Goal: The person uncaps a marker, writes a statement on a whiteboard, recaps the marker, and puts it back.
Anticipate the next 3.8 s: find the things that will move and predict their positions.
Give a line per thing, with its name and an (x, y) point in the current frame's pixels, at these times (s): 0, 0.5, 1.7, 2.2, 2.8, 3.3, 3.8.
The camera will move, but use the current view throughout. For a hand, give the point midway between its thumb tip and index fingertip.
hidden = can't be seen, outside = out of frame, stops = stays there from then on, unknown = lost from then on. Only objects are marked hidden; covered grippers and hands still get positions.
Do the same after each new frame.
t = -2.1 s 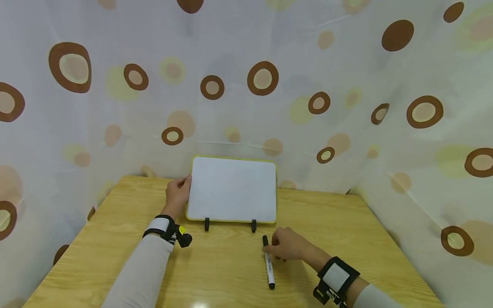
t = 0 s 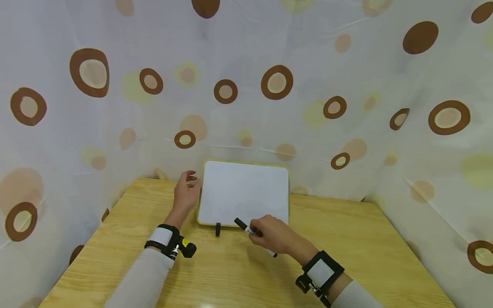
white whiteboard marker: (258, 239) (258, 235) (259, 238) (260, 228) (292, 221) (288, 223) hidden
black marker cap: (240, 223) (240, 225) (239, 235) (239, 226) (195, 200) (194, 215) hidden
left hand: (207, 175) (245, 214) (244, 237) (244, 229) (202, 205) (205, 216) unknown
right hand: (258, 234) (257, 233) (260, 238) (262, 228) (296, 221) (290, 223) unknown

